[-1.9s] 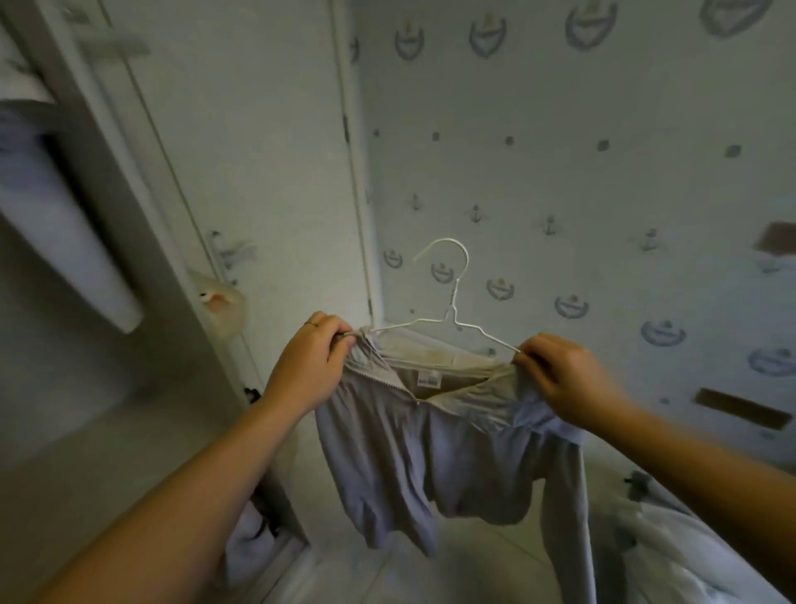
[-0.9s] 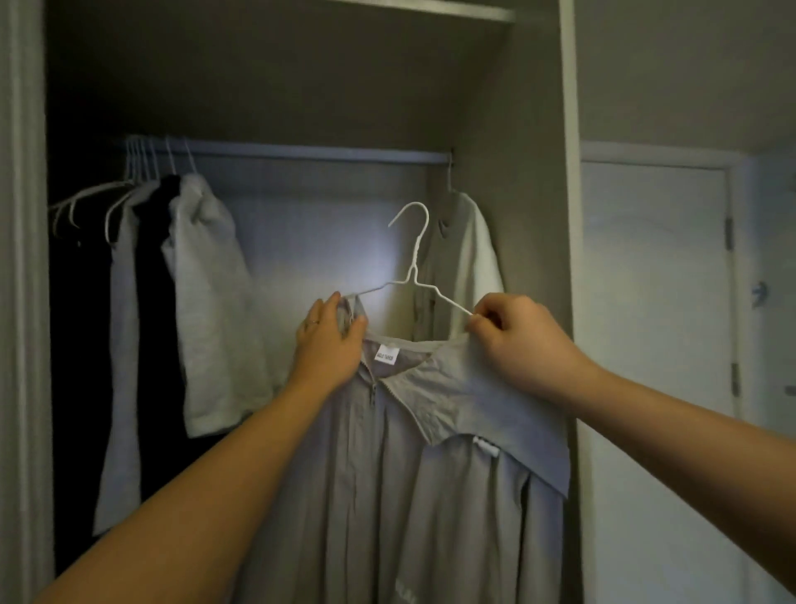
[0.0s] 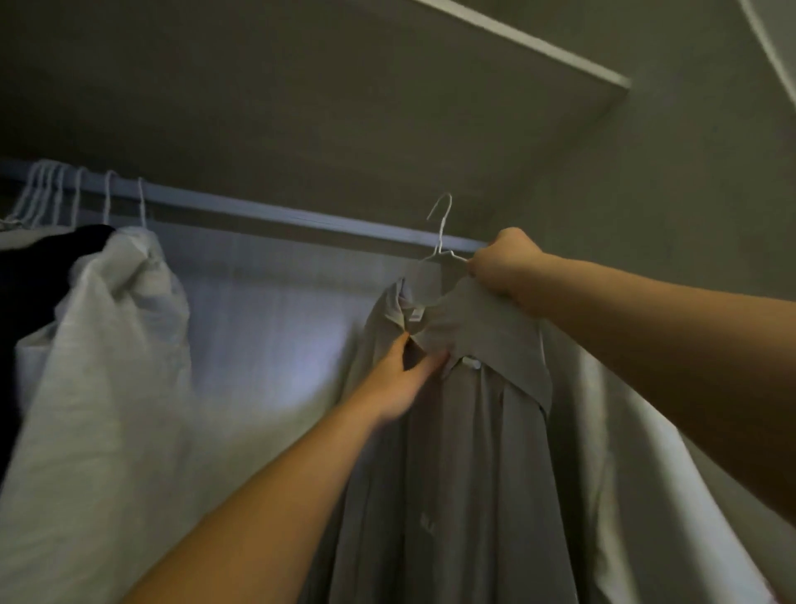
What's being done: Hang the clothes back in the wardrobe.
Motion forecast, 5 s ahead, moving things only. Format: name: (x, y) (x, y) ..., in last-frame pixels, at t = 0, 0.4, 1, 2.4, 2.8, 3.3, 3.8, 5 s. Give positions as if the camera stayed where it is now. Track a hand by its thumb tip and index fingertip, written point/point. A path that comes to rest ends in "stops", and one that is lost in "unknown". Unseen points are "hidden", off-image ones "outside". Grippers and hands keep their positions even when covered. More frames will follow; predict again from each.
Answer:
grey collared shirt on hanger: (454, 461) (466, 446) (510, 440) outside outside hidden hidden hidden
left hand: (446, 345)/(420, 325) (464, 348)/(452, 334) (502, 346)/(469, 330) outside unknown
right hand: (478, 258)/(486, 256) (464, 286)/(478, 283) (481, 332)/(474, 288) outside unknown

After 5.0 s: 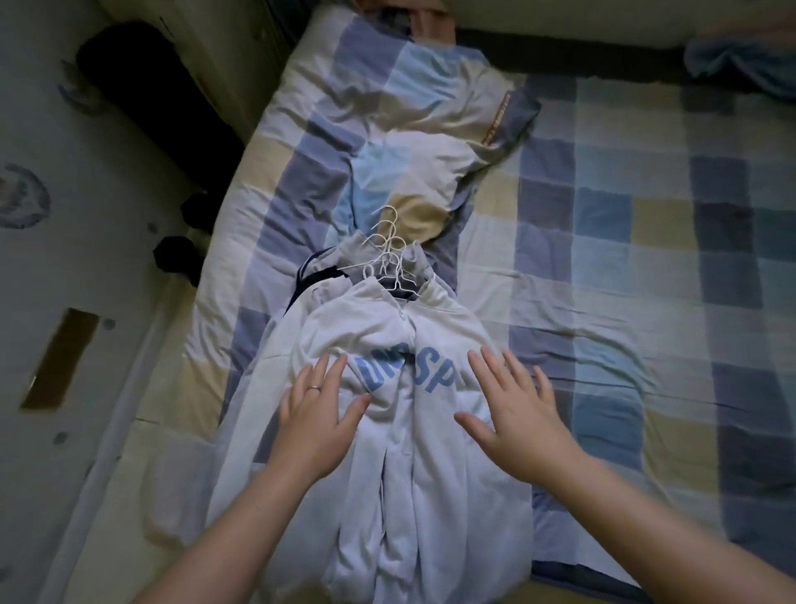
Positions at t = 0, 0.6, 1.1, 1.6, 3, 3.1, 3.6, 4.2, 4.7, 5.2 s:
light grey DNRSP zip sweatshirt on hanger: (404, 430) (402, 410) (403, 403) (396, 446) outside hidden hidden hidden hidden hidden
left hand: (367, 390)/(343, 350) (360, 305)/(354, 286) (358, 297)/(356, 296) (320, 347)/(316, 348) unknown
right hand: (463, 407)/(473, 344) (419, 310)/(431, 293) (432, 303)/(437, 303) (437, 330)/(456, 342) unknown

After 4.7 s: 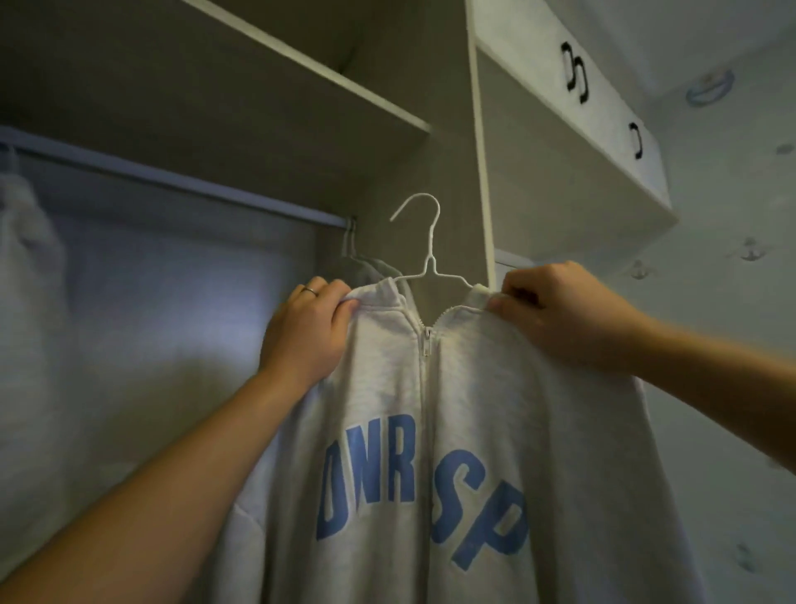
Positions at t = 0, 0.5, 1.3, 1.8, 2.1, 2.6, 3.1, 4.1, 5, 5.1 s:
light grey DNRSP zip sweatshirt on hanger: (429, 486) (321, 374) (307, 352) (335, 354) (350, 354) (355, 363) (335, 403) hidden hidden hidden
left hand: (349, 300)/(343, 311) (282, 262)/(265, 249) (284, 293)/(267, 284) (314, 289)/(291, 275) (339, 297)/(319, 282) (346, 305)/(331, 294) (346, 340)/(326, 305) outside unknown
right hand: (489, 294)/(515, 315) (337, 237)/(348, 252) (300, 246)/(312, 242) (307, 298)/(300, 242) (337, 311)/(335, 252) (334, 312)/(343, 255) (359, 338)/(366, 288) outside unknown

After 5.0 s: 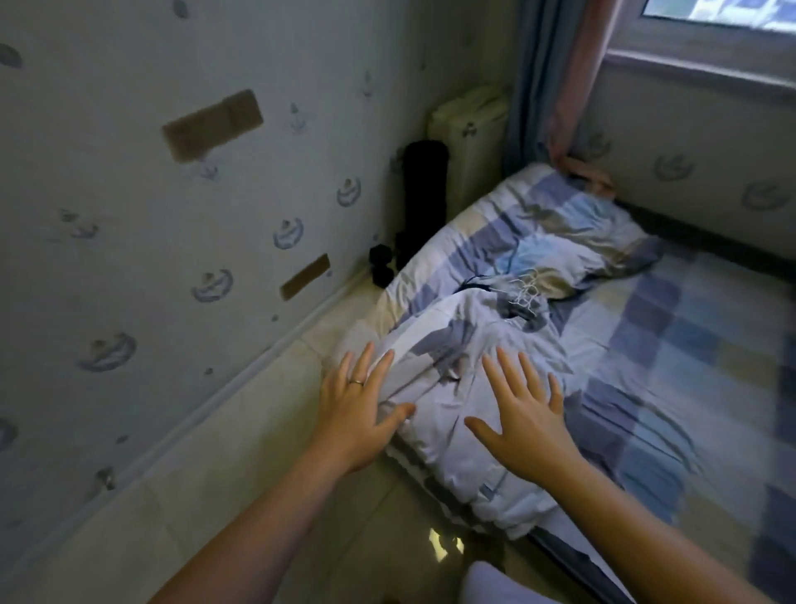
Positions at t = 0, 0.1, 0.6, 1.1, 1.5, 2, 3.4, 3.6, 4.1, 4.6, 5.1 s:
grey jacket with dark collar on hanger: (473, 405) (473, 405) (473, 405) (473, 405) (473, 405) (492, 408) (470, 421) (434, 439) (325, 555) outside outside
left hand: (413, 402)/(390, 346) (444, 374)/(427, 325) (540, 319)/(522, 292) (519, 316)/(514, 300) (507, 313)/(507, 298) (498, 298)/(499, 293) (386, 344)/(384, 344) (321, 394)/(316, 395) outside outside unknown
right hand: (464, 409)/(490, 347) (495, 385)/(523, 331) (590, 336)/(612, 304) (556, 330)/(573, 313) (532, 330)/(546, 316) (543, 331)/(548, 325) (496, 337)/(513, 339) (454, 366)/(462, 369) (339, 511)/(357, 516) outside unknown

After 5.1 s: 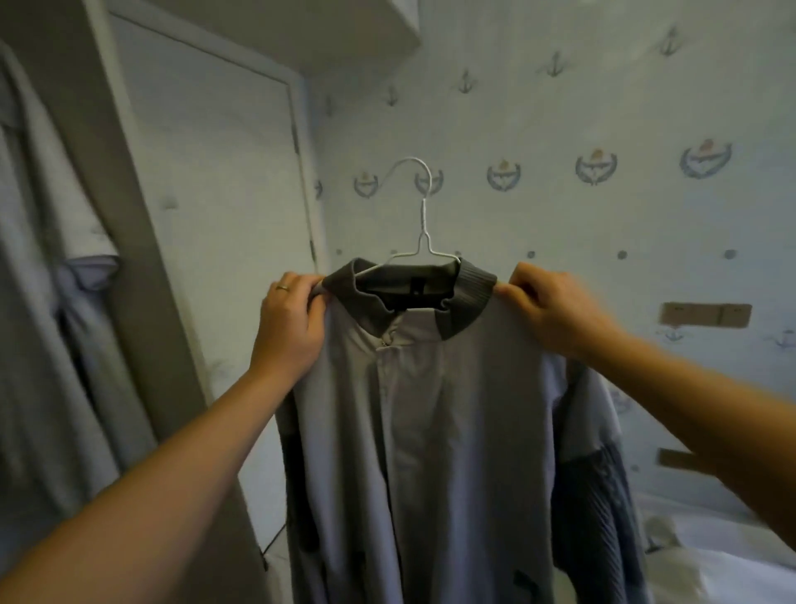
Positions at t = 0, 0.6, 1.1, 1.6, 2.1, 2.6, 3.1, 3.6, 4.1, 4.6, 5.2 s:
grey jacket with dark collar on hanger: (429, 455) (146, 318) outside outside outside outside outside outside outside outside hidden
left hand: (319, 293)/(324, 289) outside outside outside outside outside outside outside (34, 224)/(2, 154) (352, 377)/(344, 324) (583, 447)/(585, 412)
right hand: (496, 284)/(512, 300) (102, 45)/(150, 92) outside outside outside outside outside outside (31, 227)/(35, 135) (365, 400)/(393, 331) (609, 469)/(653, 436)

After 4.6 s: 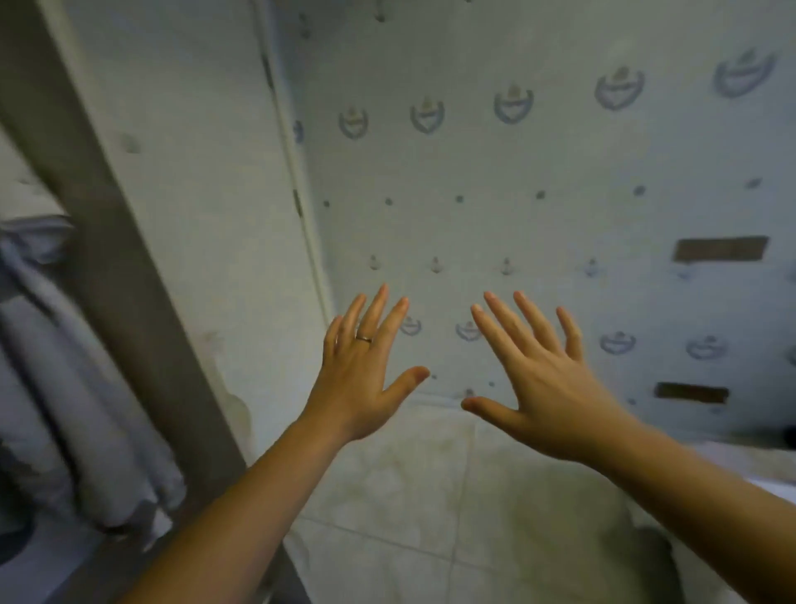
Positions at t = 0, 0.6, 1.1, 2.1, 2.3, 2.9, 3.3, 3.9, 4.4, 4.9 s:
left hand: (426, 364)/(404, 297) (666, 417)/(658, 376) outside outside outside outside outside outside outside (787, 290)/(795, 292)
right hand: (458, 394)/(476, 303) (705, 441)/(752, 402) outside outside outside outside outside outside outside outside

